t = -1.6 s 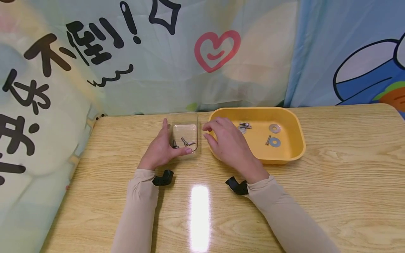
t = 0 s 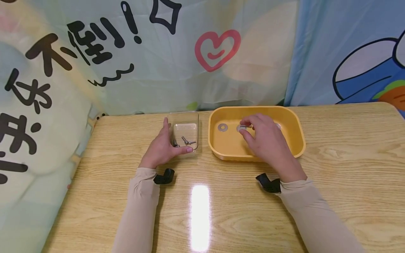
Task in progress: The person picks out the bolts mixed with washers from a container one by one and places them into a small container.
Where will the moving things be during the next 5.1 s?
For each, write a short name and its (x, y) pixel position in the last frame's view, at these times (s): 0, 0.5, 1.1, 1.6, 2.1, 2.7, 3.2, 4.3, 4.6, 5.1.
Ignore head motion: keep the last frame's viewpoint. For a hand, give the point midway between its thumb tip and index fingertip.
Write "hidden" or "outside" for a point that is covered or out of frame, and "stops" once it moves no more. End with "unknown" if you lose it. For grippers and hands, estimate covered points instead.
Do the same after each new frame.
thin silver bolt: hidden hidden hidden hidden hidden hidden hidden (264, 137) (263, 137) (256, 133)
right hand: (252, 129) (263, 130) (272, 134) (276, 140) (278, 140) (278, 138) (277, 137) (275, 137) (273, 137) (267, 134)

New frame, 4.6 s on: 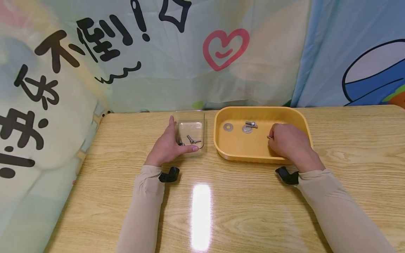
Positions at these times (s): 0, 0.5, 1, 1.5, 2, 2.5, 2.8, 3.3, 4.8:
thin silver bolt: (270, 138) (263, 134) (258, 131) (253, 130) (244, 130) (236, 129) (231, 129) (222, 129) (198, 132)
right hand: (279, 138) (273, 135) (271, 133) (266, 132) (258, 132) (250, 131) (244, 131) (236, 131) (214, 133)

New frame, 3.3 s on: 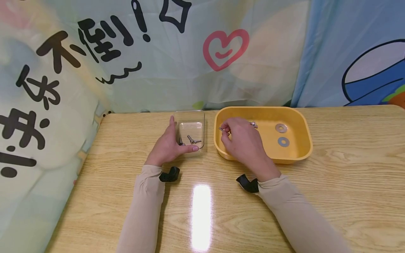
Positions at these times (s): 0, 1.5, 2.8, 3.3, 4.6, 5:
thin silver bolt: (222, 129) (199, 132) (195, 139) (194, 140) hidden hidden
right hand: (236, 131) (214, 133) (208, 139) (209, 139) (221, 128) (227, 124)

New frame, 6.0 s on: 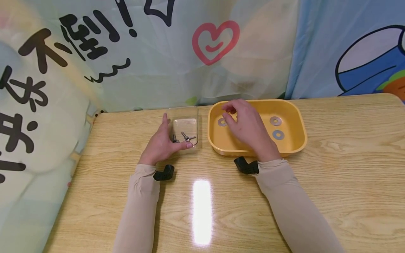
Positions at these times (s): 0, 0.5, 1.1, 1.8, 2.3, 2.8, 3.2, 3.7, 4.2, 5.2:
right hand: (235, 113) (241, 112) (245, 117) (251, 118) (253, 122) (255, 123) (257, 124) (257, 126) (256, 126) (254, 122)

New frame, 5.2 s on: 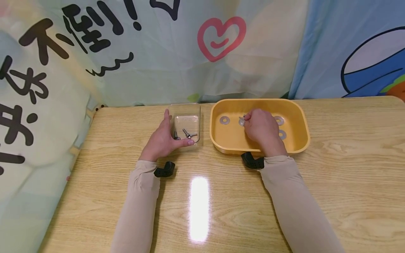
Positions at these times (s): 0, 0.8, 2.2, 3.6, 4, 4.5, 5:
thin silver bolt: (242, 119) (239, 115) (211, 120) (192, 130) (192, 132) (194, 134) (193, 137)
right hand: (257, 122) (254, 118) (227, 122) (210, 130) stops

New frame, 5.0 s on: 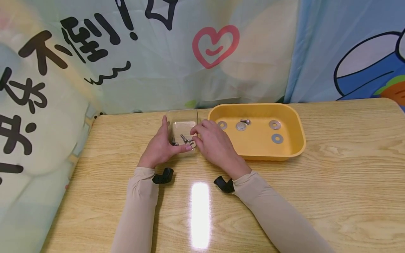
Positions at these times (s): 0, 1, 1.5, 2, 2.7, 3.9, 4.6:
right hand: (206, 136) (215, 128) (222, 124) (229, 121) (239, 119) (251, 121) (253, 125)

